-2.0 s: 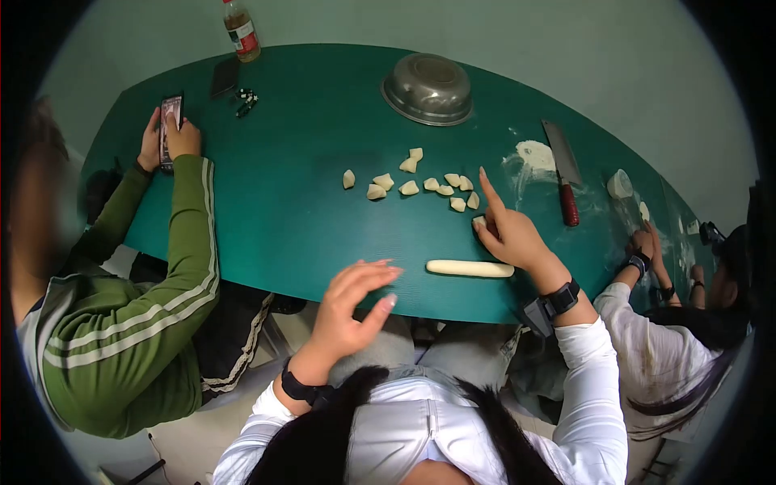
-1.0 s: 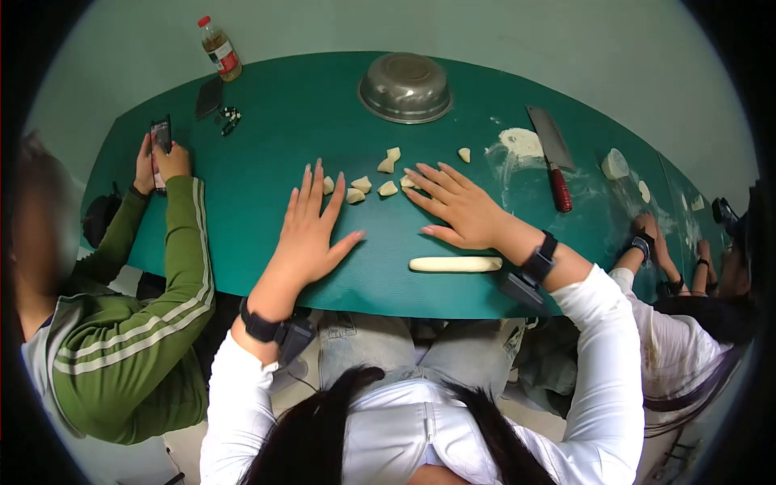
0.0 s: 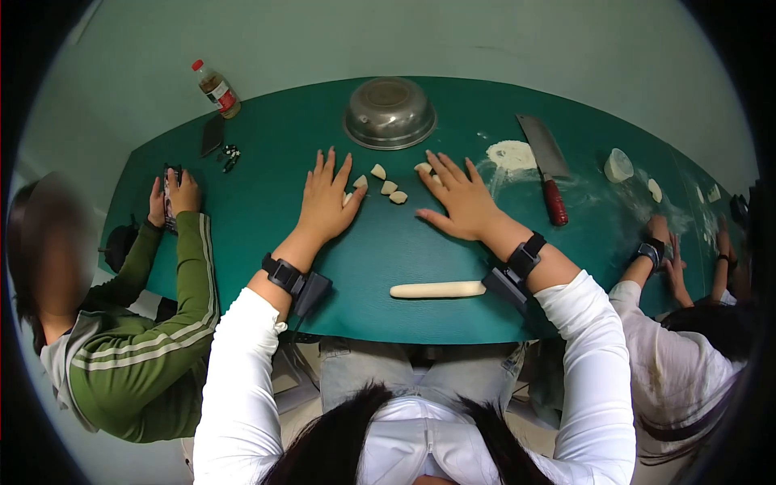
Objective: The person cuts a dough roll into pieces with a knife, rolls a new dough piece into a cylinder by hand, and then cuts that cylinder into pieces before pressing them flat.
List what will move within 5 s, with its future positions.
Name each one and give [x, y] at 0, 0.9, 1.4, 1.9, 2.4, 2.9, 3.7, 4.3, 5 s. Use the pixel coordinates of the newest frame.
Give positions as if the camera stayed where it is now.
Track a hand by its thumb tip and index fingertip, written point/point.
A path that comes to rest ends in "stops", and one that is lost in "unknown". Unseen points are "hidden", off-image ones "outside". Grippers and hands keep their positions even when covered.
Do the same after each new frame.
cleaver with red handle: [547, 162] [547, 162] [547, 162] [547, 162] [545, 147] [590, 180] [536, 242] [503, 251] [522, 245]
dough roll: [438, 290] [438, 290] [438, 290] [438, 290] [439, 295] [434, 262] [438, 260] [447, 261] [445, 258]
left hand: [362, 189]/[346, 155] [366, 194]/[333, 159] [406, 214]/[395, 166] [429, 295]/[441, 244] [452, 352]/[445, 292] [473, 275]/[469, 246] [429, 304]/[411, 254] [477, 317]/[460, 262] [476, 299]/[462, 251]
right hand: [419, 213]/[421, 167] [436, 219]/[435, 173] [456, 235]/[458, 179] [549, 207]/[567, 201] [556, 169]/[565, 178] [592, 248]/[574, 266] [543, 316]/[538, 319] [520, 322]/[513, 323] [526, 312]/[521, 319]

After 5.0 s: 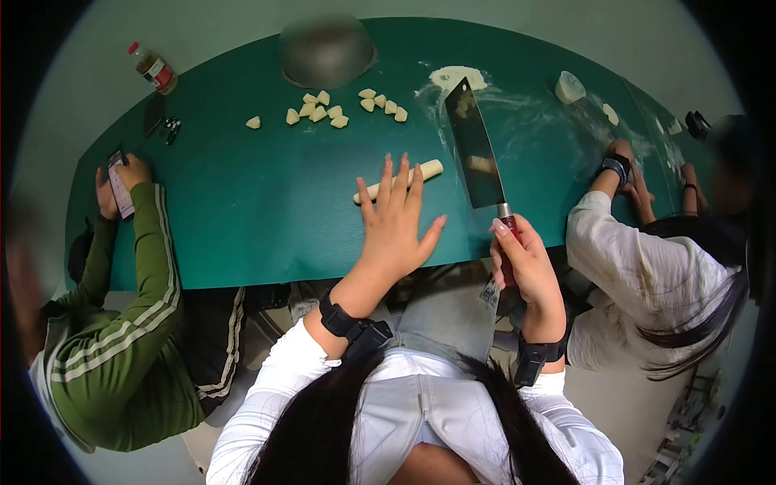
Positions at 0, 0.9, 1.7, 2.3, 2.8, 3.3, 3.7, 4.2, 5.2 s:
cleaver with red handle: [478, 158] [449, 158] [424, 140] [432, 146] [446, 175] [478, 180] [479, 183] [493, 192] [502, 201]
dough roll: [399, 182] [398, 181] [394, 177] [401, 177] [406, 181] [413, 187] [414, 190] [414, 192] [417, 198]
left hand: [439, 218]/[415, 168] [428, 214]/[407, 169] [425, 208]/[402, 161] [431, 212]/[397, 162] [438, 217]/[406, 168] [451, 224]/[420, 173] [455, 226]/[425, 176] [453, 228]/[430, 183] [425, 211]/[411, 200]
right hand: [494, 220]/[490, 230] [484, 212]/[475, 229] [452, 208]/[462, 225] [459, 230]/[468, 225] [455, 249]/[467, 239] [497, 234]/[495, 255] [499, 228]/[505, 254] [514, 226]/[513, 255] [488, 274]/[499, 276]

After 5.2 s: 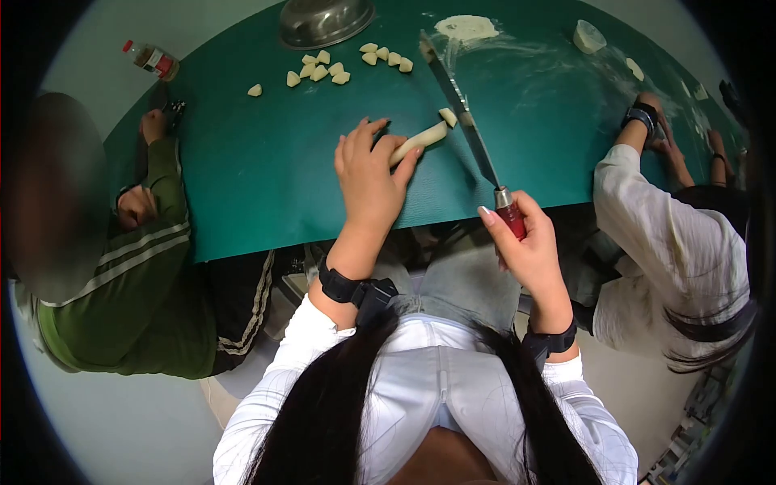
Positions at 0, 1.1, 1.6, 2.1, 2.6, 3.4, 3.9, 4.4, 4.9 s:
cleaver with red handle: [468, 124] [454, 146] [440, 128] [442, 102] [424, 122] [418, 135] [417, 128] [410, 119] [414, 131]
dough roll: [416, 143] [423, 148] [416, 147] [407, 144] [399, 141] [399, 141] [400, 140] [399, 141] [399, 151]
left hand: [414, 152]/[399, 141] [417, 159]/[405, 145] [414, 158]/[403, 144] [407, 152]/[392, 138] [397, 151]/[387, 139] [400, 152]/[387, 139] [398, 154]/[388, 137] [399, 157]/[391, 139] [386, 172]/[384, 153]
right hand: [478, 215]/[494, 219] [472, 218]/[490, 230] [480, 183]/[506, 202] [477, 162]/[488, 184] [463, 200]/[474, 203] [453, 201]/[473, 207] [454, 191]/[475, 202] [454, 164]/[478, 184] [444, 208]/[456, 208]

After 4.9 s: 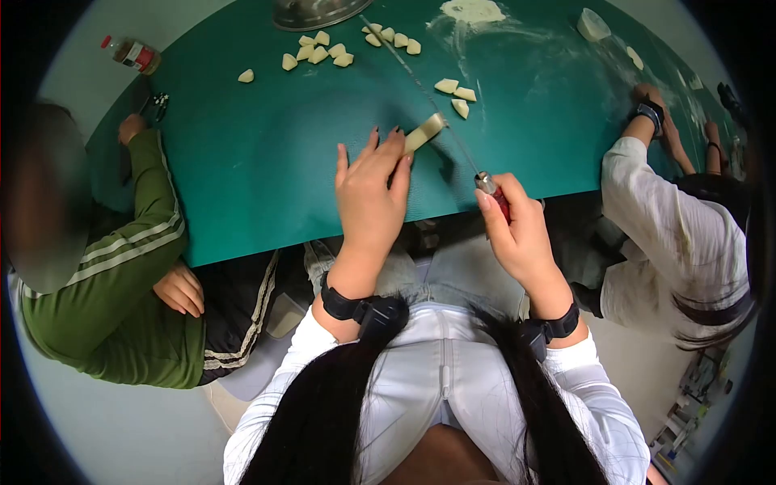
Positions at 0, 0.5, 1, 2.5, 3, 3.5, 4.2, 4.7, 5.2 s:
cleaver with red handle: [439, 114] [422, 126] [421, 130] [423, 101] [421, 103] [410, 118] [407, 106] [406, 95] [441, 96]
dough roll: [420, 136] [418, 137] [418, 140] [413, 141] [399, 135] [401, 134] [397, 136] [399, 141] [406, 152]
left hand: [406, 158]/[403, 137] [405, 158]/[405, 138] [405, 160]/[404, 139] [406, 158]/[399, 140] [391, 145]/[375, 139] [390, 143]/[376, 139] [392, 144]/[379, 130] [396, 156]/[387, 141] [400, 167]/[385, 156]
right hand: [474, 197]/[483, 196] [466, 203]/[482, 202] [465, 208]/[482, 205] [478, 150]/[495, 171] [467, 183]/[472, 192] [457, 190]/[469, 190] [460, 157]/[482, 174] [458, 160]/[473, 172] [492, 190]/[492, 197]

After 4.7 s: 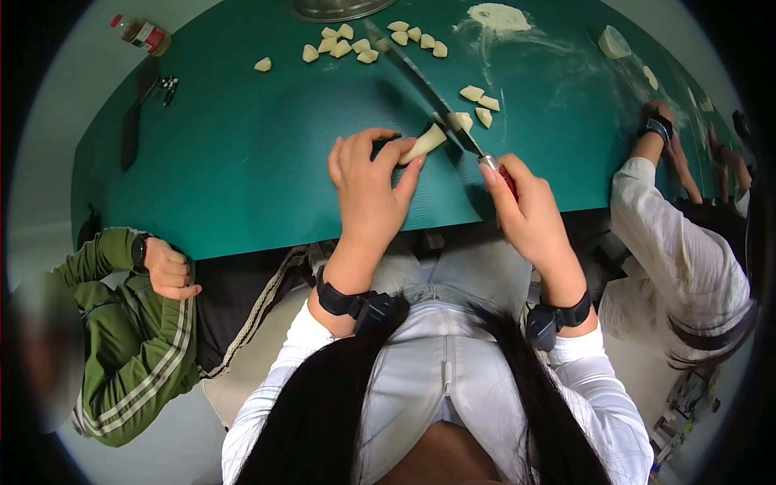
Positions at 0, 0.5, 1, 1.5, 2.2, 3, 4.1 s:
cleaver with red handle: [434, 99] [470, 105] [435, 138] [403, 160] [395, 159] [395, 140] [388, 130]
dough roll: [422, 145] [428, 157] [383, 156] [383, 155] [386, 156] [386, 151] [378, 149]
left hand: [417, 160]/[409, 145] [421, 172]/[406, 159] [376, 169]/[360, 166] [374, 170]/[361, 163] [377, 172]/[363, 168] [380, 173]/[368, 166] [362, 157]/[342, 163]
right hand: [482, 171]/[494, 183] [512, 204]/[511, 210] [486, 225]/[490, 222] [466, 233]/[476, 226] [461, 234]/[479, 229] [461, 190]/[484, 203] [460, 204]/[472, 216]

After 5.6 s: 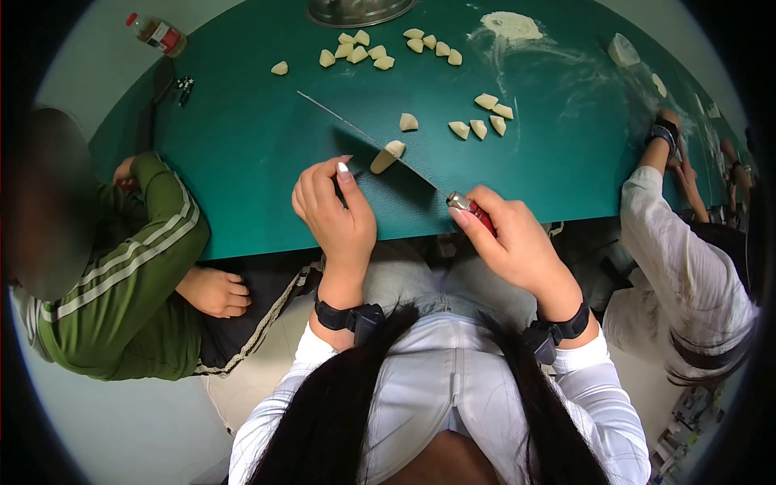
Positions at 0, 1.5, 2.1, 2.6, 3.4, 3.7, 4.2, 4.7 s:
cleaver with red handle: [388, 153] [365, 148] [373, 161] [374, 163] [379, 156] [380, 147] [364, 130] [554, 58]
dough roll: [386, 158] [386, 158] [386, 158] [386, 158] [386, 158] [386, 158] [383, 168] [385, 174]
left hand: [344, 169]/[344, 161] [326, 205]/[306, 197] [315, 229]/[307, 196] [321, 226]/[312, 193] [362, 187]/[354, 203] [362, 187]/[355, 203] [378, 183]/[362, 176] [395, 182]/[378, 168]
right hand: [453, 214]/[470, 221] [432, 205]/[451, 211] [441, 212]/[460, 218] [448, 214]/[470, 218] [454, 205]/[479, 205] [451, 194]/[479, 198] [446, 179]/[463, 192] [563, 144]/[556, 153]

